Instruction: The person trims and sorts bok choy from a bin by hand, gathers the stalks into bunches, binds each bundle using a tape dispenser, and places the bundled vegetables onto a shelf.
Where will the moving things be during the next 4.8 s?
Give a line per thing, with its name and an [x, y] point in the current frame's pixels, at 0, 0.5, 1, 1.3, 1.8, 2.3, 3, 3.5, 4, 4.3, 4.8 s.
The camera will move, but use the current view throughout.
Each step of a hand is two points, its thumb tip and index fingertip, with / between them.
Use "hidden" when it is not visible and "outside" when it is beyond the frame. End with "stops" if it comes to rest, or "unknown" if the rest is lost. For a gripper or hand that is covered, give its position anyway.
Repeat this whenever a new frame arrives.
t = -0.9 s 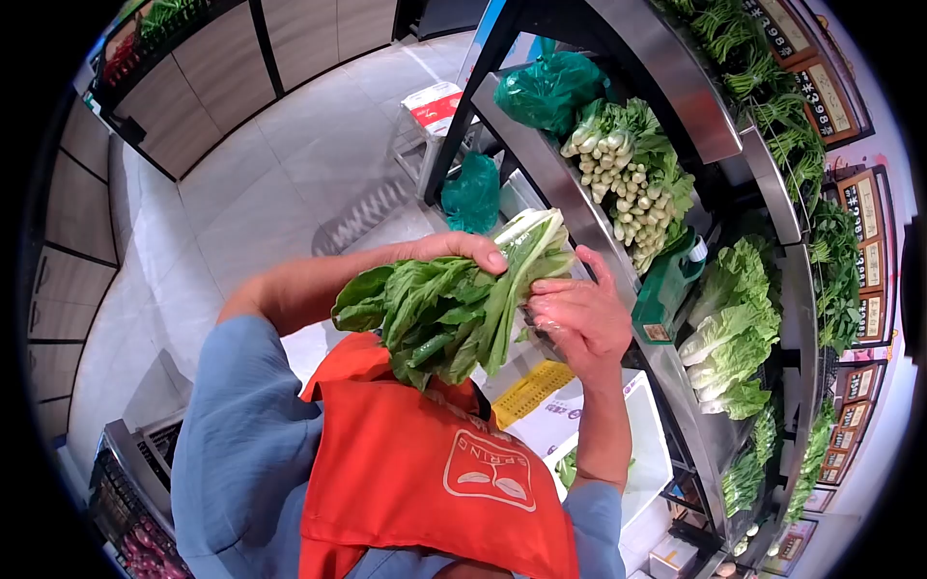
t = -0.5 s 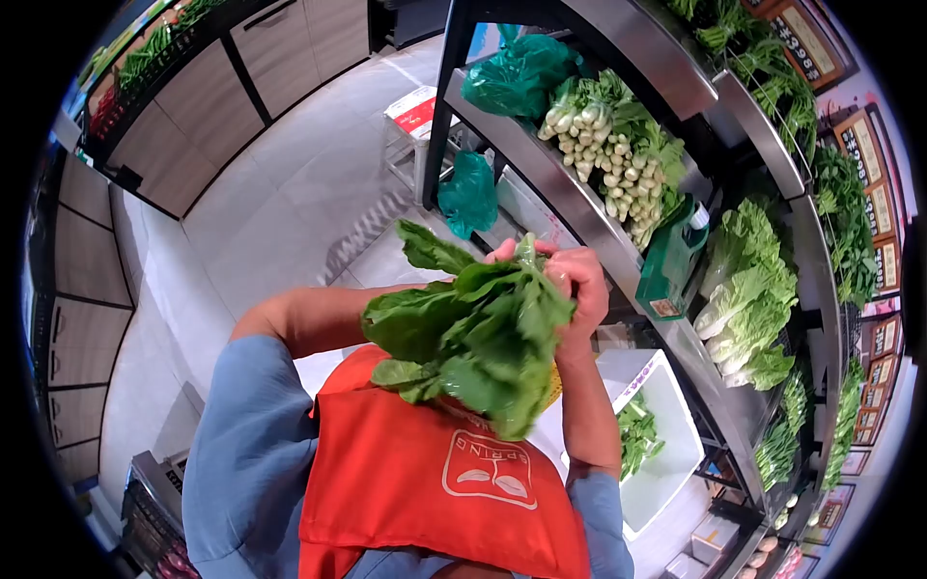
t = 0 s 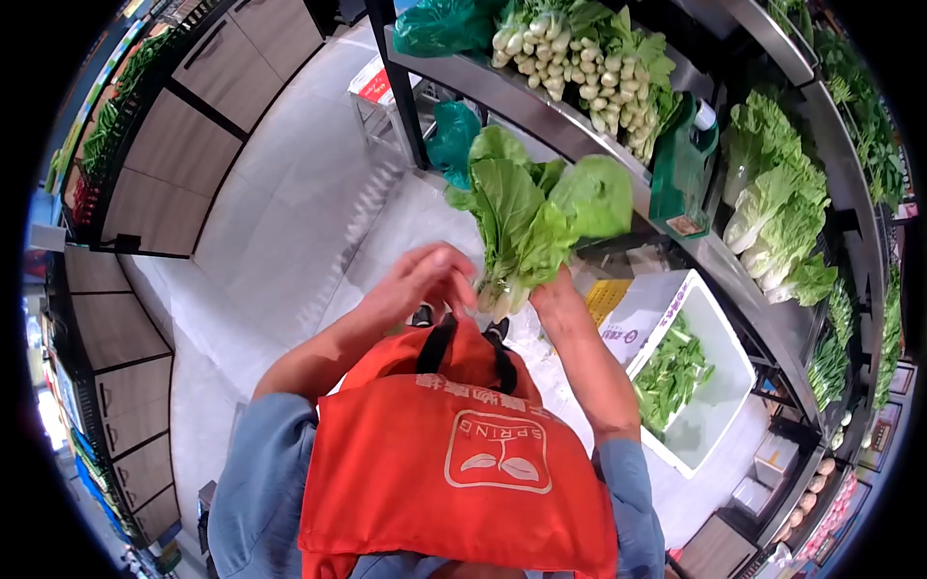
bunch of bok choy: [524, 229] [464, 246] [454, 247] [451, 241] [504, 222] [480, 227] [464, 226] [496, 233] [487, 260] [512, 257] [697, 20]
left hand: [450, 256]/[481, 278] [475, 293]/[478, 277] [457, 285]/[461, 285] [458, 288]/[459, 283] [501, 290]/[486, 254] [490, 275]/[493, 265] [494, 278]/[490, 264] [466, 257]/[473, 268] [469, 245]/[491, 251] [392, 225]/[400, 239] [372, 236]/[379, 245]
right hand: [534, 229]/[522, 222] [482, 260]/[475, 257] [505, 258]/[502, 263] [486, 269]/[482, 276] [519, 259]/[515, 267] [513, 255]/[508, 259] [475, 261]/[491, 256] [516, 247]/[492, 260] [492, 281]/[472, 290] [540, 275]/[516, 285] [679, 16]/[670, 33]

